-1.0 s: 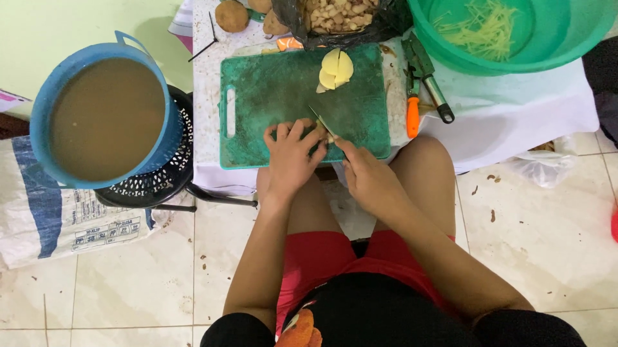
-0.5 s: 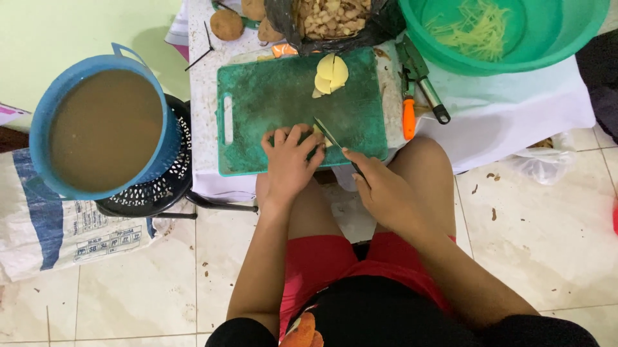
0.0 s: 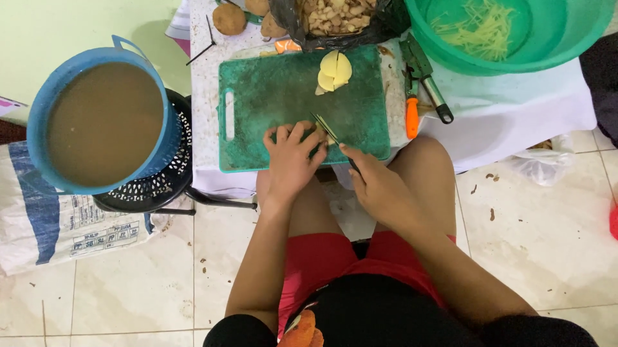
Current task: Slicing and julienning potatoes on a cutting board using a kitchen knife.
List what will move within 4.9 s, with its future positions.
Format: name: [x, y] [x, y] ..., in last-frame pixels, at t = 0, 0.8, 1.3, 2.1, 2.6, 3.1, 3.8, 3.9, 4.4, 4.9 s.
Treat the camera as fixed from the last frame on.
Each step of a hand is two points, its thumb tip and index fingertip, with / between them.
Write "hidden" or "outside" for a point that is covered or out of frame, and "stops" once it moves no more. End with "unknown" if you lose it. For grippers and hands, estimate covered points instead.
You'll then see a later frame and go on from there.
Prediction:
black-handled kitchen knife: [339, 144] [343, 149] [336, 142] [338, 145] [346, 155] [341, 149] [347, 152] [344, 145] [335, 143] [346, 154]
right hand: [353, 171]/[344, 147] [355, 173]/[347, 149] [352, 168]/[342, 148] [354, 172]/[343, 149] [362, 182]/[351, 159] [356, 176]/[346, 152] [362, 177]/[352, 154] [358, 169]/[348, 147] [351, 167]/[340, 147] [361, 182]/[352, 156]

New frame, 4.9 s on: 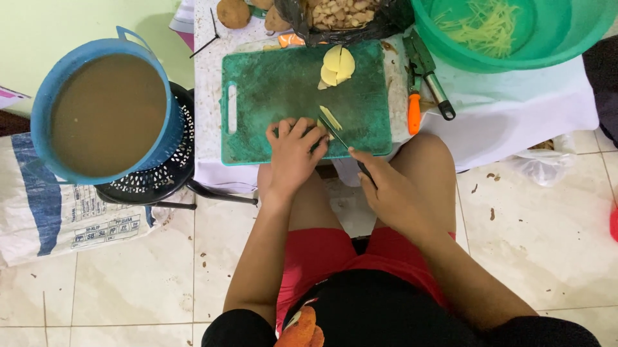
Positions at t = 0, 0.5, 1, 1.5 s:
black-handled kitchen knife: [348, 148] [338, 139] [351, 152] [339, 141]
right hand: [363, 176]/[353, 151] [351, 165]/[341, 140] [366, 178]/[354, 156] [352, 169]/[343, 146]

